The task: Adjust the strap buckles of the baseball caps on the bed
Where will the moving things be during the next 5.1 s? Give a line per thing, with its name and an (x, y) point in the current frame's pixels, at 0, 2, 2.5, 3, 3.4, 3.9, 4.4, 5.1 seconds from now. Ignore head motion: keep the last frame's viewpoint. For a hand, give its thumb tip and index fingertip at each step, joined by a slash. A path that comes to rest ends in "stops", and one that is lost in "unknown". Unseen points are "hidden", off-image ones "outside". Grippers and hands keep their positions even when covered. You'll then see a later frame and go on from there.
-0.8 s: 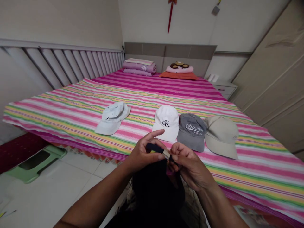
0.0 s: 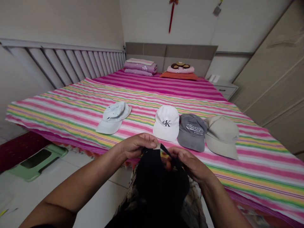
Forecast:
navy baseball cap: (161, 184) hidden (170, 163) (149, 143) (142, 103) (143, 116) (144, 118) (144, 118)
pale blue baseball cap: (114, 117) (114, 117) (114, 117) (114, 117) (114, 117) (114, 117) (114, 117) (128, 122)

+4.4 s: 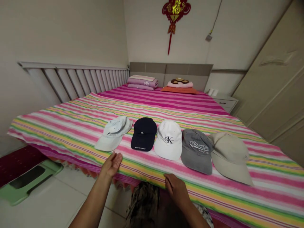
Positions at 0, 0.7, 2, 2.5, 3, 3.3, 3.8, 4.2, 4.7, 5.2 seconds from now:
pale blue baseball cap: (114, 132) (129, 139) (175, 217) (167, 222) outside outside outside outside outside outside
left hand: (116, 151)/(116, 151) (123, 168)/(120, 154) (144, 177)/(148, 172) (145, 176)/(153, 172) (169, 187)/(171, 177) (185, 192)/(191, 178) (186, 194)/(185, 182) (185, 189)/(190, 181) (186, 190)/(193, 183) (185, 191)/(194, 183)
right hand: (168, 179)/(162, 176) (166, 168)/(162, 164) (209, 208)/(193, 192) (207, 209)/(189, 197) outside/(209, 211) (233, 193)/(229, 201) (210, 182)/(209, 193) (200, 191)/(206, 203) (196, 192)/(199, 203) (195, 189)/(200, 200)

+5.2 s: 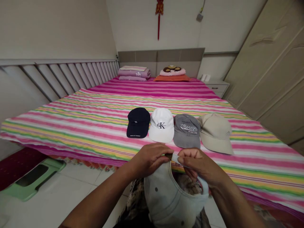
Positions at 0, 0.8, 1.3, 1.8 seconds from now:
left hand: (169, 160)/(177, 154) (171, 161)/(182, 153) (169, 162)/(171, 141) (169, 161)/(167, 136)

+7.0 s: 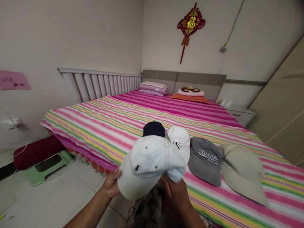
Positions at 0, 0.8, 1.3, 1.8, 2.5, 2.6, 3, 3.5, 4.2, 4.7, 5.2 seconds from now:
navy baseball cap: (154, 130) (154, 130) (154, 130) (154, 134) (156, 137) stops
pale blue baseball cap: (151, 165) (132, 128) (132, 130) (134, 130) stops
left hand: (123, 173)/(130, 160) (124, 135)/(125, 132) (123, 138)/(124, 135) (126, 138)/(127, 135) (127, 146)/(127, 144) (127, 148)/(127, 145) (157, 197)/(160, 190) (158, 219)/(163, 219) (149, 172)/(144, 160) (151, 161)/(147, 146) (130, 142)/(130, 139)
right hand: (165, 179)/(163, 172) (168, 175)/(166, 172) (161, 160)/(161, 165) (155, 150)/(153, 150) (160, 162)/(161, 165) (161, 163)/(162, 167) (160, 192)/(161, 195) (165, 218)/(165, 225) (222, 201)/(267, 196) (206, 190)/(211, 172) (172, 195)/(173, 205)

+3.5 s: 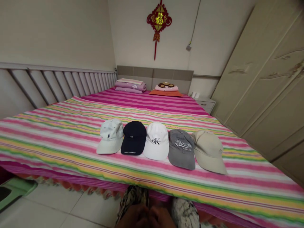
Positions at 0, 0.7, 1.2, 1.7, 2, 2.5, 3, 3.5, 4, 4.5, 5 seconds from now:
pale blue baseball cap: (110, 136) (110, 136) (110, 136) (110, 136) (117, 142) (150, 194) (155, 204) (158, 225) outside outside (138, 226)
left hand: (144, 222)/(148, 220) (125, 180)/(119, 168) (128, 166)/(122, 150) (106, 150)/(105, 145) (113, 161)/(112, 152) (115, 175)/(130, 183) (140, 195)/(149, 169) (148, 184)/(157, 178) (158, 193)/(158, 187) (150, 191)/(148, 188) (136, 186)/(134, 185)
right hand: (151, 218)/(151, 225) (192, 189)/(221, 176) (179, 183)/(182, 164) (155, 193)/(156, 202) (151, 189)/(150, 191) (170, 178)/(162, 160) (201, 179)/(182, 185) (174, 183)/(172, 185) (167, 184)/(174, 191) (155, 183)/(161, 190) (144, 178)/(150, 186)

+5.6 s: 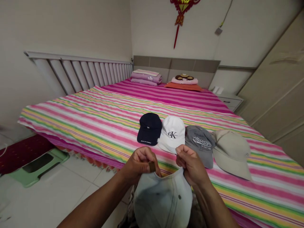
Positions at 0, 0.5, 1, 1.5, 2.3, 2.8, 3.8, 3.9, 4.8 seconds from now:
navy baseball cap: (150, 129) (150, 129) (164, 108) (180, 125) (173, 183) (188, 216) (142, 172) (137, 157) (135, 136)
pale blue baseball cap: (162, 199) (125, 172) (127, 131) (132, 137) stops
left hand: (151, 166)/(152, 159) (117, 140)/(119, 132) (122, 104)/(124, 105) (134, 134)/(129, 127) (158, 155)/(164, 143) (175, 178)/(177, 171) (138, 133)/(140, 134) (134, 119)/(136, 122) (138, 134)/(136, 128)
right hand: (174, 150)/(178, 157) (156, 141)/(153, 144) (171, 124)/(176, 126) (193, 150)/(197, 149) (195, 182)/(184, 162) (188, 172)/(184, 171) (177, 145)/(179, 139) (171, 130)/(174, 126) (179, 150)/(180, 153)

